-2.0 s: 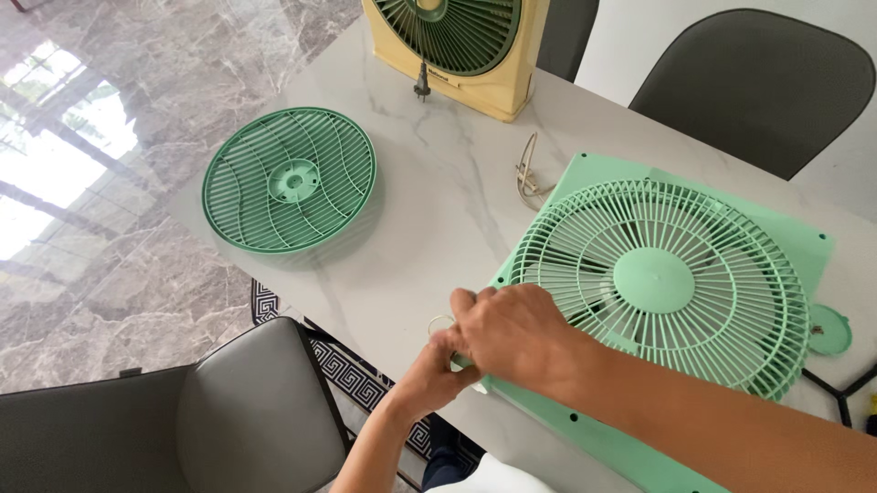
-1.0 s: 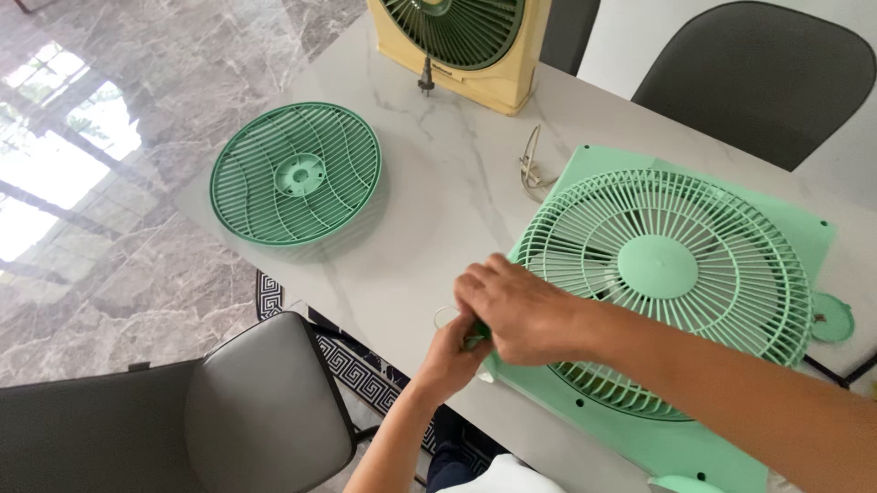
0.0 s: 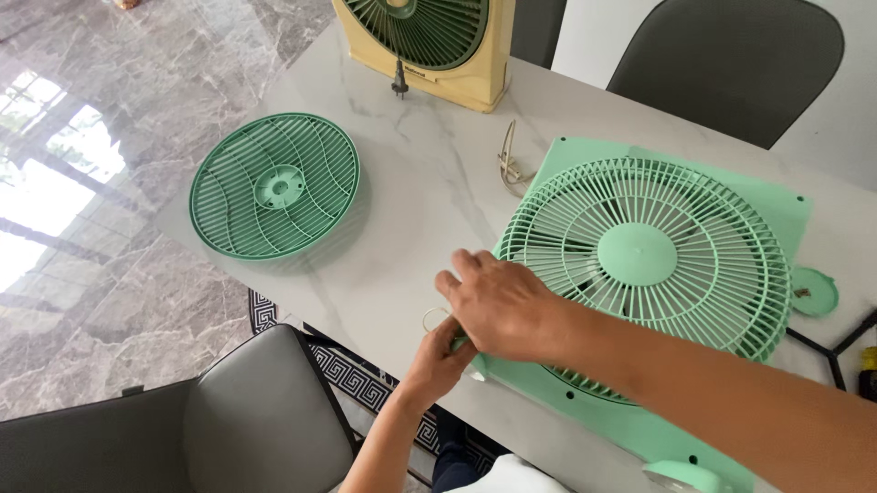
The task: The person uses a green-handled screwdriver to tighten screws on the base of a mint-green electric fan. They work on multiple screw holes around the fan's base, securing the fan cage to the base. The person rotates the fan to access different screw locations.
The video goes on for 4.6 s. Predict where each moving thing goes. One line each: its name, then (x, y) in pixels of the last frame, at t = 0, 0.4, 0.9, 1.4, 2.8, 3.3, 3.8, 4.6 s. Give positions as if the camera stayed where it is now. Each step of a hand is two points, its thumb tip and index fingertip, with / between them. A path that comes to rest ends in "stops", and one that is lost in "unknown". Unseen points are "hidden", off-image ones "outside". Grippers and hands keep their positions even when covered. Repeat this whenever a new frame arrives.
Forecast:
green-handled screwdriver: (459, 340) (455, 341) (457, 327) hidden hidden (468, 309) (472, 319) (487, 297)
left hand: (479, 339)/(481, 323) (478, 341)/(481, 327) (485, 352)/(470, 305) (475, 339)/(477, 314) (479, 339)/(473, 299) (481, 342)/(478, 301) (485, 350)/(484, 318) (482, 369)/(469, 322)
right hand: (473, 322)/(464, 292) (446, 309)/(469, 293) (459, 340)/(441, 303) (483, 337)/(447, 317) (466, 317)/(466, 300) (474, 324)/(474, 295) (473, 342)/(461, 318) (465, 296)/(486, 292)

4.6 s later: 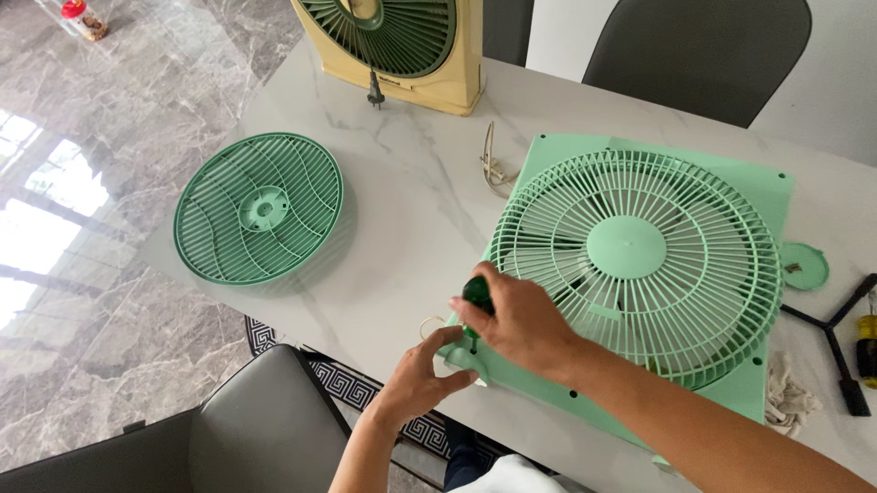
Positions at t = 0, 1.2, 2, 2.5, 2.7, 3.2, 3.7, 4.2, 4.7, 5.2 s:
green-handled screwdriver: (476, 304) (472, 311) (454, 275) (436, 263) (440, 263) (442, 262) (449, 258) (442, 262) (447, 274) (448, 283)
left hand: (479, 376)/(462, 329) (476, 379)/(460, 344) (444, 326)/(426, 297) (440, 322)/(430, 295) (441, 323)/(431, 296) (442, 321)/(432, 295) (441, 319)/(433, 290) (445, 318)/(436, 290) (449, 303)/(445, 283) (465, 296)/(459, 276)
right hand: (453, 305)/(475, 298) (450, 322)/(471, 309) (433, 292)/(451, 268) (413, 280)/(430, 253) (422, 279)/(441, 254) (424, 282)/(443, 260) (427, 273)/(459, 246) (420, 277)/(447, 256) (461, 292)/(436, 277) (459, 282)/(438, 262)

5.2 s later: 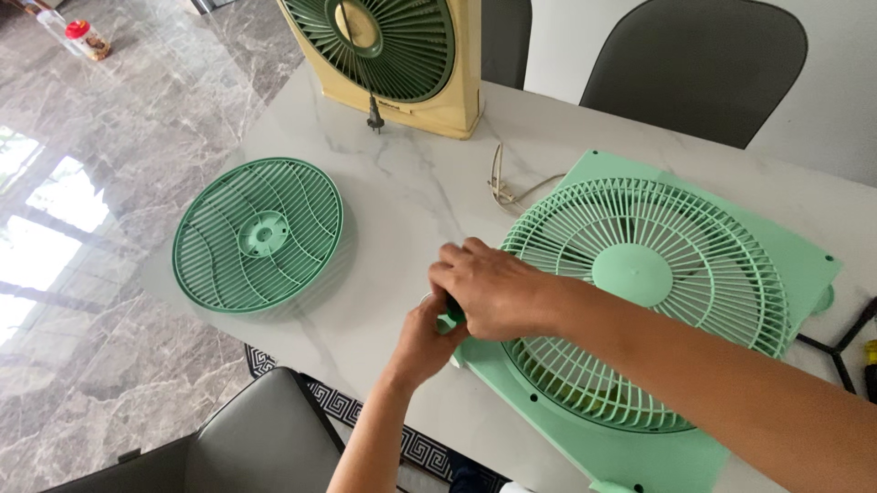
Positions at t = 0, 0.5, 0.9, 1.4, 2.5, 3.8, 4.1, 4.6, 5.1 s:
mint-green box fan: (626, 297) (626, 297) (626, 297) (626, 297) (626, 323) (614, 324) (617, 319) (613, 320) (562, 341)
green-handled screwdriver: (454, 311) (455, 313) (459, 314) (446, 324) (751, 410) outside outside outside (487, 372)
left hand: (470, 323)/(463, 302) (464, 329)/(468, 323) (464, 327)/(467, 320) (458, 332)/(460, 322) (427, 314)/(449, 299) (591, 492)/(582, 444) (599, 474)/(595, 469) (589, 475)/(591, 465) (419, 336)/(416, 318)
right hand: (465, 312)/(444, 291) (466, 316)/(438, 291) (471, 319)/(447, 285) (455, 324)/(422, 294) (774, 340)/(810, 331) outside outside outside (465, 375)/(487, 352)

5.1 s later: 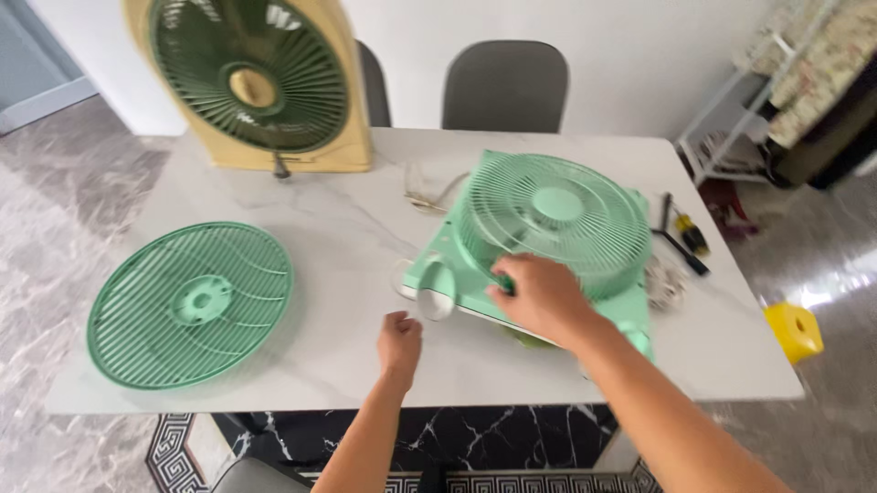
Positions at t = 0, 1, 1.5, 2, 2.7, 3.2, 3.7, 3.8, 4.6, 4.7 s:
mint-green box fan: (545, 240) (526, 233) (551, 233) (553, 248) (615, 237) (579, 243) (594, 231) (591, 231) (585, 230) (584, 229)
green-handled screwdriver: (506, 285) (447, 266) (681, 293) (635, 373) (703, 359) (690, 333) (744, 311) (745, 296) (706, 299) (701, 301)
left hand: (417, 325)/(406, 315) (424, 327)/(425, 326) (450, 270)/(454, 258) (594, 321)/(588, 291) (591, 327)/(571, 275) (595, 318)/(562, 274) (627, 334)/(623, 291) (620, 334)/(620, 293) (608, 332)/(613, 299) (608, 331)/(613, 297)
right hand: (493, 292)/(499, 274) (438, 275)/(441, 262) (634, 271)/(648, 269) (593, 352)/(609, 328) (673, 326)/(677, 321) (667, 332)/(687, 324) (752, 279)/(751, 290) (765, 269)/(757, 278) (738, 284)/(730, 288) (725, 288)/(720, 291)

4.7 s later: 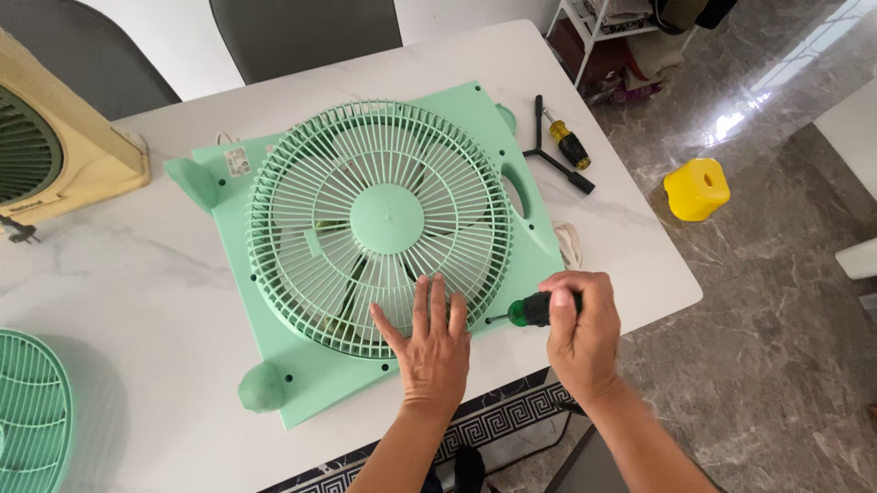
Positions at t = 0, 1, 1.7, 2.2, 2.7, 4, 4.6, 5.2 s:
green-handled screwdriver: (536, 310) (522, 322) (517, 322) (525, 326) (521, 323) (516, 319) (508, 328) (511, 331)
left hand: (461, 336)/(455, 297) (462, 336)/(455, 296) (459, 334)/(454, 298) (463, 336)/(456, 298) (464, 338)/(458, 300) (495, 347)/(499, 300) (511, 343)/(508, 314) (510, 343)/(508, 317)
right hand: (559, 289)/(558, 287) (514, 335)/(529, 304) (512, 338)/(523, 306) (517, 343)/(528, 310) (514, 338)/(527, 309) (514, 321)/(541, 312) (515, 327)/(529, 319) (523, 349)/(518, 331)

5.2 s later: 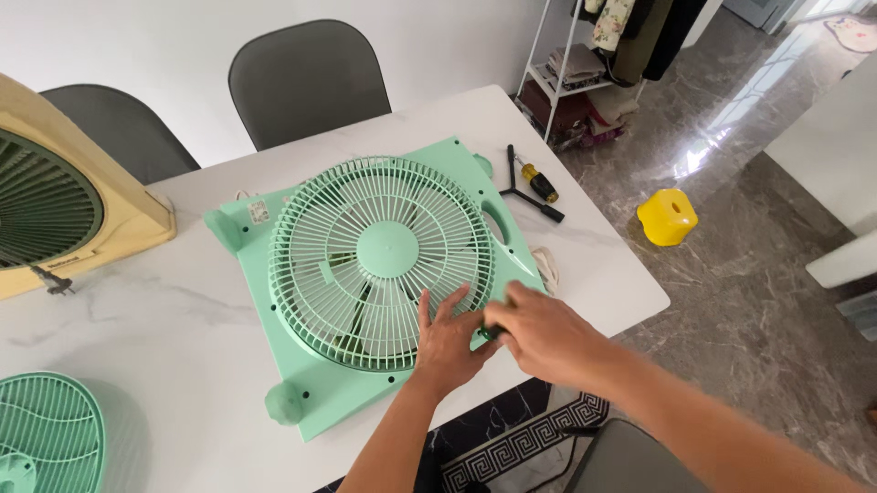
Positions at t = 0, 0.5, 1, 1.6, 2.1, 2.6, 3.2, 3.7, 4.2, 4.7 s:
green-handled screwdriver: (492, 330) (490, 329) (491, 326) (493, 329) (496, 329) (496, 325) (497, 328) (495, 330) (513, 321) (505, 326)
left hand: (496, 347)/(493, 325) (495, 349)/(492, 323) (491, 352)/(491, 318) (481, 350)/(491, 321) (475, 352)/(492, 322) (474, 353)/(492, 324) (470, 350)/(491, 324) (471, 349)/(489, 324) (467, 349)/(489, 317) (474, 352)/(492, 323)
right hand: (504, 344)/(498, 330) (510, 338)/(499, 341) (501, 348)/(488, 351) (477, 350)/(471, 307) (490, 334)/(481, 300) (487, 325)/(495, 288) (498, 322)/(517, 314) (494, 326)/(512, 309) (500, 327)/(524, 313) (500, 333)/(510, 311)

